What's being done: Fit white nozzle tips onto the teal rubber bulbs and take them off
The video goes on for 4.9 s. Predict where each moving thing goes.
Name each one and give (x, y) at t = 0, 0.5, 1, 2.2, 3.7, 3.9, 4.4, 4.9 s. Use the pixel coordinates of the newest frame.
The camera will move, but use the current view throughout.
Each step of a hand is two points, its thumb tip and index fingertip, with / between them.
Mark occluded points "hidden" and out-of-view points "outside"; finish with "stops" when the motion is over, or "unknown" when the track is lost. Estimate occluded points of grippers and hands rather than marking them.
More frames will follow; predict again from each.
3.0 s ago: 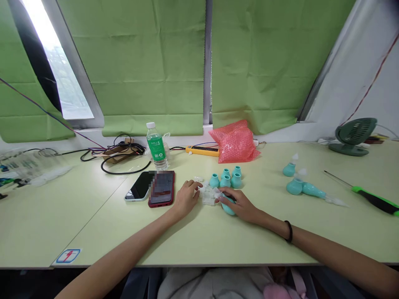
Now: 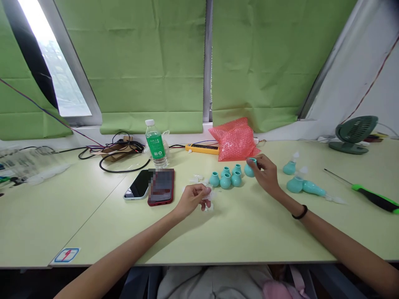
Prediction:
translucent white nozzle tip: (208, 194) (212, 198) (218, 200) (218, 199) (222, 195) stops
left hand: (212, 189)/(210, 199) (216, 205)/(215, 194) (217, 204)/(217, 198) (214, 199)/(215, 199) (210, 198)/(212, 200) (215, 210)/(217, 209) (207, 202)/(211, 203) (209, 203)/(212, 203)
right hand: (249, 162)/(247, 163) (248, 165)/(251, 164) (221, 210)/(215, 194) (220, 206)/(219, 198) (222, 195)/(221, 194) (222, 197)/(220, 194) (223, 201)/(223, 198) (224, 199)/(221, 196)

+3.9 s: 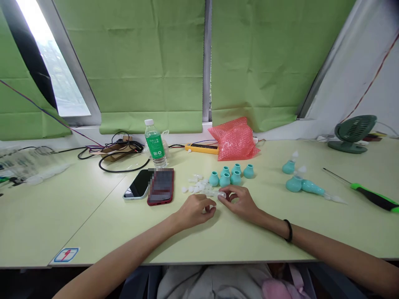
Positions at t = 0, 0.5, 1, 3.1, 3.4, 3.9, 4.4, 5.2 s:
teal rubber bulb: (294, 184) (294, 184) (294, 184) (290, 183) (278, 171) (221, 205) (220, 200) (223, 203)
translucent white nozzle tip: (300, 171) (300, 171) (300, 171) (298, 171) (287, 157) (210, 197) (208, 193) (214, 191)
left hand: (214, 210)/(216, 209) (206, 202)/(210, 203) (209, 203)/(211, 203) (217, 212)/(222, 204) (218, 209)/(220, 201) (211, 196)/(202, 204) (209, 194)/(205, 190) (210, 196)/(212, 188)
right hand: (221, 196)/(219, 193) (222, 200)/(223, 197) (224, 199)/(220, 195) (294, 174)/(300, 176) (277, 164)/(278, 164) (214, 206)/(212, 202) (214, 200)/(213, 195) (216, 192)/(211, 191)

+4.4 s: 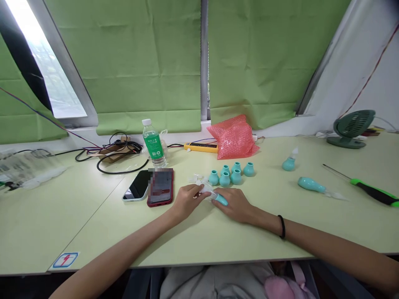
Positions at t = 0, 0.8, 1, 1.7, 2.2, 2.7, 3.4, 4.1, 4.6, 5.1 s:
teal rubber bulb: (221, 199) (224, 203) (223, 207) (223, 208) (224, 205) (224, 207) (228, 204) (224, 204) (221, 212) (223, 213)
translucent white nozzle tip: (209, 193) (214, 191) (212, 193) (213, 194) (214, 194) (213, 194) (212, 191) (212, 192) (209, 211) (209, 211)
left hand: (209, 194)/(206, 190) (211, 196)/(212, 188) (212, 197)/(212, 195) (211, 196)/(214, 200) (210, 195)/(212, 199) (208, 199)/(210, 200) (209, 196)/(210, 197) (210, 192)/(211, 189) (219, 215)/(208, 214) (215, 202)/(204, 218)
right hand: (215, 200)/(214, 195) (217, 192)/(212, 191) (216, 196)/(209, 193) (217, 197)/(210, 196) (216, 200)/(213, 194) (216, 199)/(212, 199) (218, 190)/(215, 197) (213, 200)/(210, 196) (215, 214)/(215, 213) (213, 224)/(214, 218)

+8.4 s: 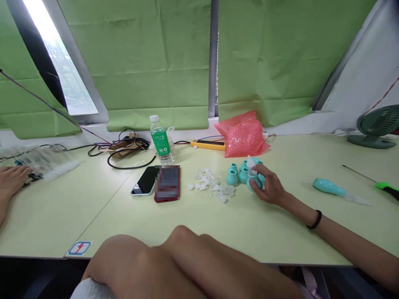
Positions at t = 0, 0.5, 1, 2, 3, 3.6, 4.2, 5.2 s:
teal rubber bulb: (254, 183) (254, 185) (251, 188) (239, 198) (237, 217) (235, 215) (242, 205) (234, 213)
translucent white nozzle tip: (251, 165) (251, 168) (246, 173) (224, 194) (226, 200) (226, 196) (225, 192) (220, 210)
right hand: (252, 181)/(252, 170) (251, 182)/(253, 171) (247, 187)/(248, 176) (229, 199)/(228, 192) (229, 204)/(230, 203) (230, 204)/(233, 201) (232, 189)/(231, 193) (223, 217)/(225, 219)

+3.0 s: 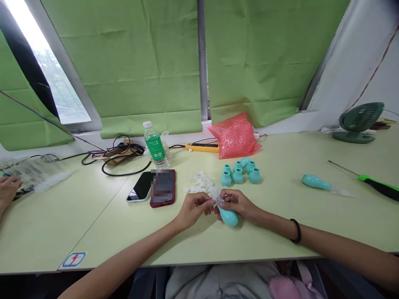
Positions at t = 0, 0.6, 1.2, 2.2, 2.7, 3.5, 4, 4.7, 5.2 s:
teal rubber bulb: (228, 216) (226, 214) (233, 204) (226, 212) (233, 202) (237, 188) (236, 189) (236, 189) hidden
teal rubber bulb: (315, 182) (315, 182) (315, 182) (315, 182) (315, 182) (315, 182) (315, 182) (254, 173) (227, 189)
translucent white nozzle tip: (218, 200) (217, 196) (217, 193) (212, 210) (207, 199) hidden hidden hidden hidden
long translucent nozzle tip: (342, 192) (342, 192) (342, 192) (342, 192) (342, 192) (342, 192) (342, 192) (260, 192) (205, 192)
left hand: (215, 201)/(215, 208) (213, 201)/(215, 199) (210, 198)/(209, 201) (215, 200)/(208, 217) (210, 198)/(205, 201) (209, 202)/(215, 191) (211, 204)/(211, 200) (213, 201)/(214, 191) (209, 196)/(212, 194)
right hand: (221, 204)/(223, 203) (221, 204)/(225, 201) (223, 190)/(224, 193) (216, 217)/(219, 219) (225, 204)/(224, 203) (234, 182)/(235, 176) (303, 175)/(298, 160) (247, 186)/(243, 170) (222, 197)/(227, 187)

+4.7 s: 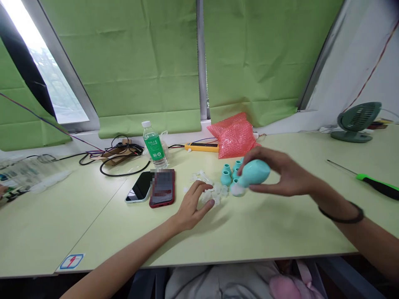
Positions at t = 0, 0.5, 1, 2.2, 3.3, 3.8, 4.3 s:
teal rubber bulb: (254, 173) (226, 189) (226, 189) (226, 195) stops
long translucent nozzle tip: (252, 192) (205, 192) (205, 187) (210, 192) (211, 196) stops
left hand: (213, 201)/(214, 191) (209, 196)/(211, 194) (205, 189)/(206, 188) (208, 196)/(213, 193) (210, 199)/(212, 198) (208, 200)/(212, 195) (210, 198)/(210, 200)
right hand: (248, 186)/(243, 169) (222, 197)/(227, 186) (220, 192)/(221, 187) (217, 192)/(224, 192) (220, 197)/(226, 195) stops

